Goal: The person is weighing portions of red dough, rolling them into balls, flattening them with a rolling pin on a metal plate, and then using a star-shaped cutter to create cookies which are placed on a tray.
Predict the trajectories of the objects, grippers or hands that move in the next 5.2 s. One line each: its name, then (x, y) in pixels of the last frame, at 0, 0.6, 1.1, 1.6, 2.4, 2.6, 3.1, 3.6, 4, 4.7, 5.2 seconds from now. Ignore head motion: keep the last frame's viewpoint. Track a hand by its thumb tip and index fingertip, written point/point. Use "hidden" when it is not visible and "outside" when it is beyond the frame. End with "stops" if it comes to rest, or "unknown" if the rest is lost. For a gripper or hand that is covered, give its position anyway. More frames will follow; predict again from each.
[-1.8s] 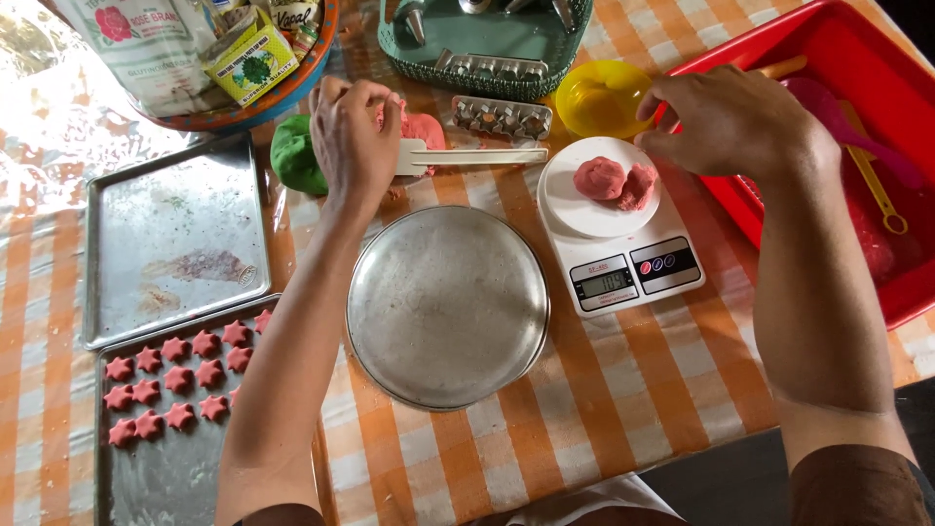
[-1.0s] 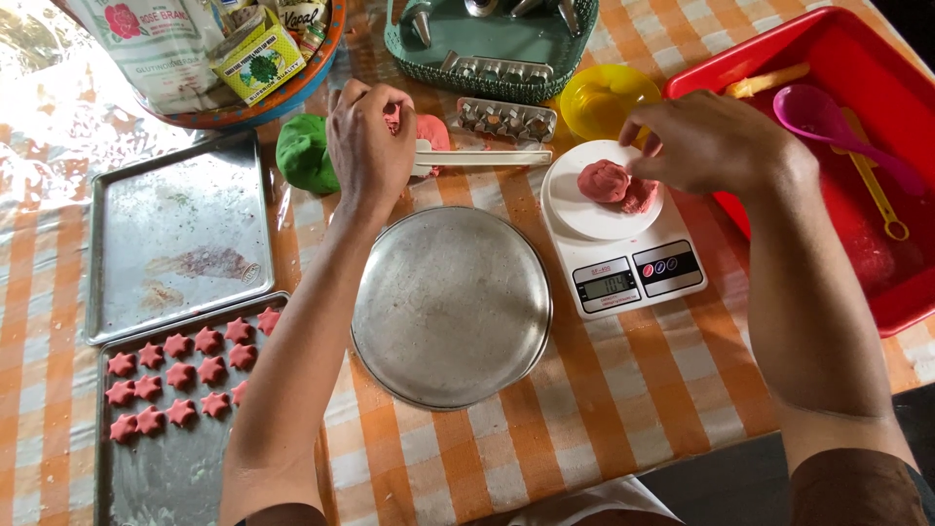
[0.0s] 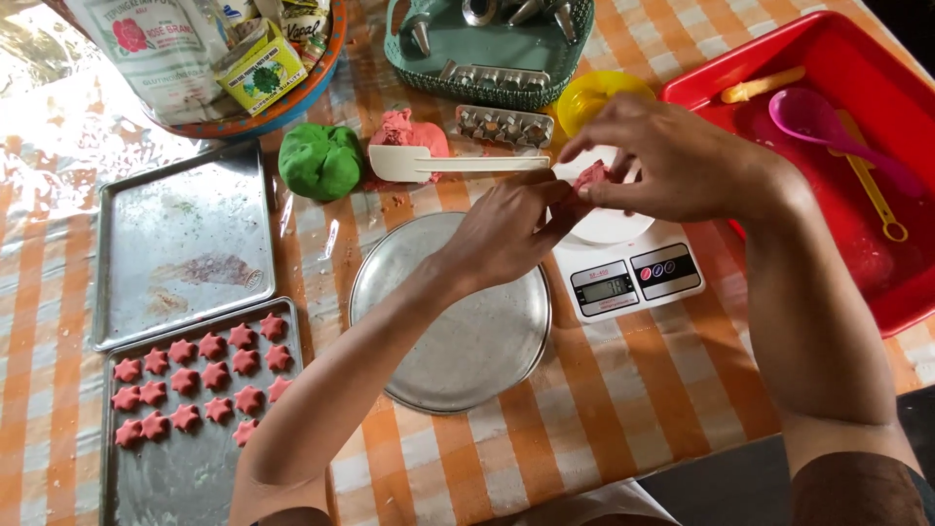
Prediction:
red dough ball: (593, 178) (593, 178) (593, 178) (593, 178) (596, 187) (591, 189) (465, 244) (383, 295) (382, 290) (415, 286) (404, 312)
small red dough piece: (583, 196) (641, 185) (642, 202) (642, 197) hidden hidden hidden hidden hidden hidden hidden
left hand: (586, 207)/(561, 228) (483, 163)/(484, 163) (394, 121)/(389, 102) (407, 108)/(386, 79) (443, 310)/(430, 266) (432, 293)/(420, 253) (432, 304)/(426, 219) (428, 278)/(441, 284) (444, 289)/(436, 270) (416, 257)/(442, 291) (467, 329)/(421, 238)
right hand: (581, 195)/(563, 164) (645, 201)/(635, 201) (626, 191)/(633, 161) (635, 158)/(648, 137) (588, 204)/(595, 167) (620, 200)/(601, 195) (494, 272)/(480, 228) (415, 265)/(389, 253) (395, 367)/(346, 296) (406, 307)/(404, 255) (405, 334)/(416, 283)

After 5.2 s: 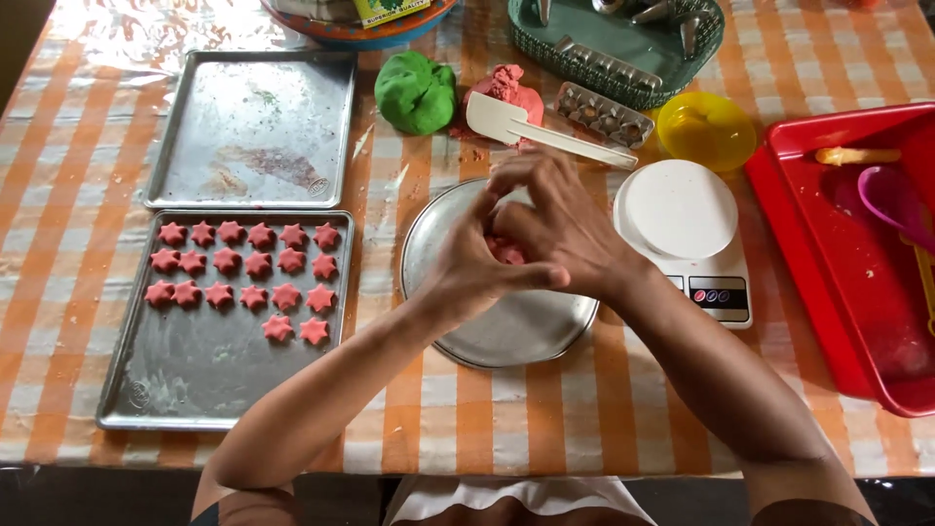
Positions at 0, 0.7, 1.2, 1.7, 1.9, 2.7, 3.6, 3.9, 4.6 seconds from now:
red dough ball: (505, 250) (494, 240) (549, 188) (524, 229) (514, 244) (516, 235) (496, 242) (490, 244) (592, 219)
left hand: (564, 282)/(535, 187) (522, 208)/(510, 257) (519, 213)/(556, 176) (609, 290)/(582, 186) (553, 233)/(534, 192) (486, 214)/(550, 236) (529, 211)/(520, 193) (497, 190)/(494, 265) (585, 296)/(594, 280)
right hand: (485, 274)/(503, 232) (511, 257)/(506, 194) (538, 173)/(530, 183) (607, 149)/(486, 166) (621, 151)/(497, 158) (485, 282)/(476, 203) (618, 155)/(475, 180) (539, 210)/(510, 172) (661, 133)/(557, 229)

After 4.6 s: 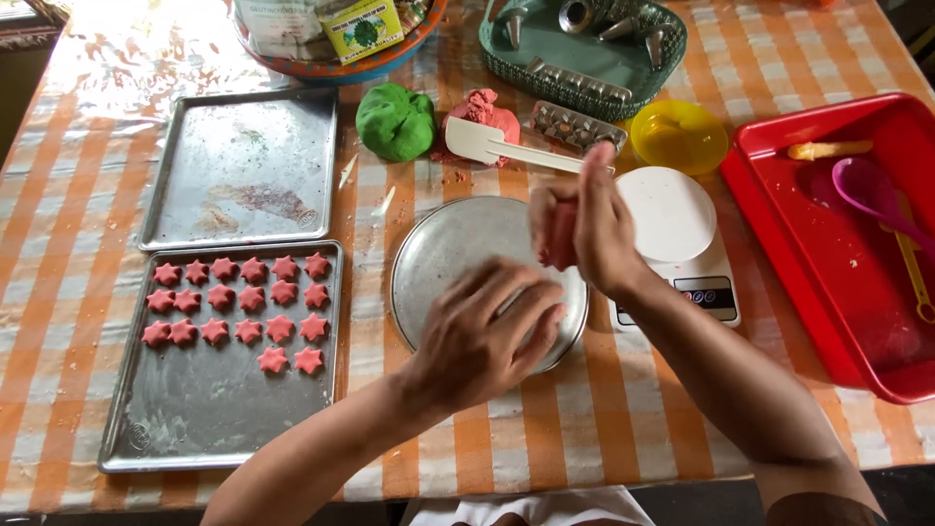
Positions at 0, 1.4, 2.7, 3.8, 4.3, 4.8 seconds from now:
red dough ball: (561, 234) (572, 231) (558, 225) (494, 262) (560, 231) (551, 230)
left hand: (560, 309)/(568, 292) (533, 273)/(533, 277) (553, 312)/(559, 288) (445, 225)/(506, 199) (542, 286)/(553, 274) (540, 268)/(495, 257)
right hand: (616, 148)/(532, 245) (607, 136)/(561, 244) (537, 167)/(523, 211) (450, 318)/(459, 237) (571, 150)/(549, 223) (555, 181)/(436, 219)

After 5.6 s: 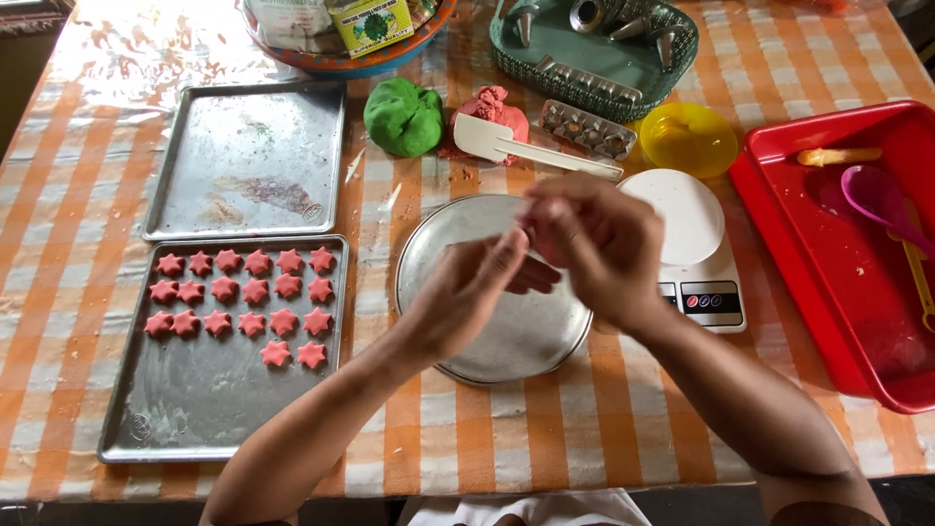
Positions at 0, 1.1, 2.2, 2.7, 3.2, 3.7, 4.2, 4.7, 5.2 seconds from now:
red dough ball: (548, 226) (475, 273) (532, 264) (476, 267) (564, 216) (524, 233) (480, 251) (557, 239) (530, 252)
left hand: (531, 227)/(536, 303) (472, 207)/(490, 288) (539, 250)/(521, 239) (467, 200)/(496, 260) (530, 261)/(497, 307) (547, 252)/(527, 223) (455, 194)/(501, 188) (528, 247)/(472, 165) (525, 231)/(518, 218)
right hand: (532, 199)/(522, 187) (491, 271)/(501, 224) (555, 185)/(451, 216) (490, 276)/(489, 201) (523, 193)/(517, 195) (580, 176)/(452, 207) (517, 226)/(500, 189) (558, 182)/(528, 213) (572, 193)/(471, 213)

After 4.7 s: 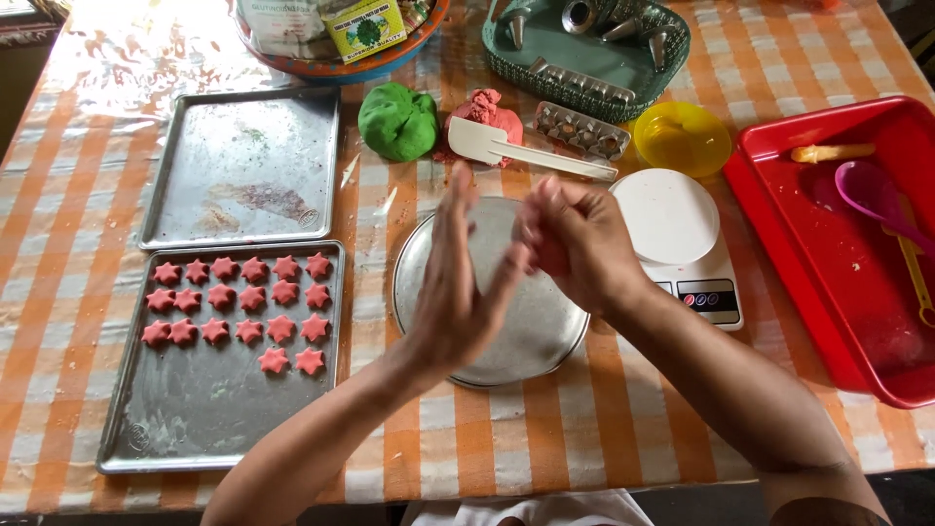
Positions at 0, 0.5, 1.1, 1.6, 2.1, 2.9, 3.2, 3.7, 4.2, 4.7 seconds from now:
red dough ball: (549, 241) (522, 254) (487, 271) (568, 246) (571, 245) (577, 243) (531, 249) (448, 277) (474, 284) (511, 270)
left hand: (518, 251)/(461, 170) (516, 234)/(509, 221) (436, 219)/(521, 219) (561, 337)/(545, 317) (518, 254)/(507, 243) (552, 293)/(560, 306) (575, 290)/(566, 225) (426, 229)/(463, 258) (459, 259)/(469, 152) (471, 248)/(492, 155)
right hand: (548, 184)/(520, 216) (562, 195)/(463, 218) (447, 298)/(461, 232) (608, 148)/(558, 248) (575, 199)/(462, 203) (600, 162)/(569, 257) (595, 156)/(486, 195) (515, 298)/(505, 191) (471, 280)/(478, 156) (563, 299)/(518, 94)

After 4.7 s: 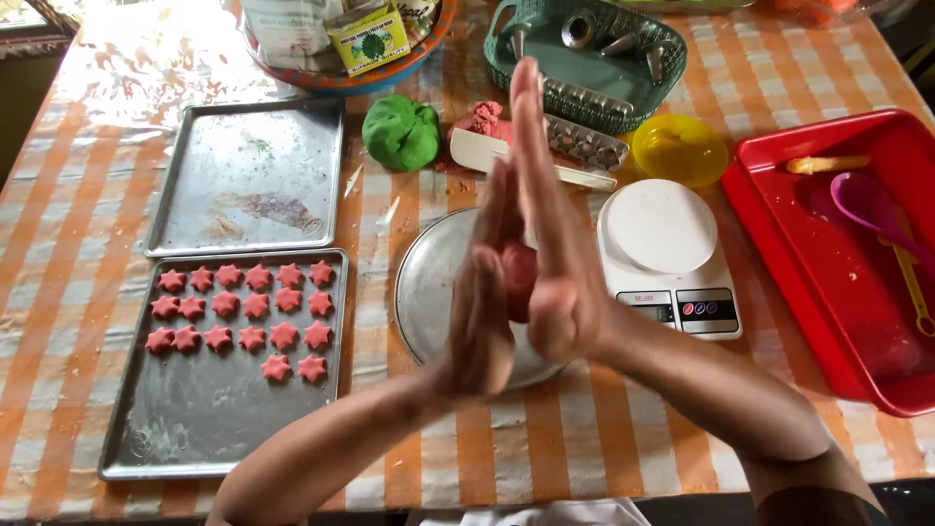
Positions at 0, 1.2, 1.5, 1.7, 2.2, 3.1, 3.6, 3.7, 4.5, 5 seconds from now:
red dough ball: (517, 278) (515, 297) (515, 301) (514, 299) (514, 295) (468, 312) (514, 289) (515, 290) (522, 298) (487, 293)
left hand: (478, 256)/(499, 166) (493, 320)/(520, 198) (480, 268)/(523, 192) (463, 280)/(498, 244) (480, 274)/(511, 196) (415, 219)/(484, 143) (471, 286)/(502, 190) (476, 308)/(488, 231) (432, 324)/(437, 135) (417, 283)/(467, 126)
right hand: (569, 306)/(525, 109) (535, 393)/(510, 212) (543, 355)/(497, 175) (522, 353)/(478, 194) (537, 303)/(501, 150) (486, 428)/(452, 252) (552, 329)/(514, 139) (526, 466)/(485, 247) (566, 347)/(527, 156) (574, 434)/(495, 205)

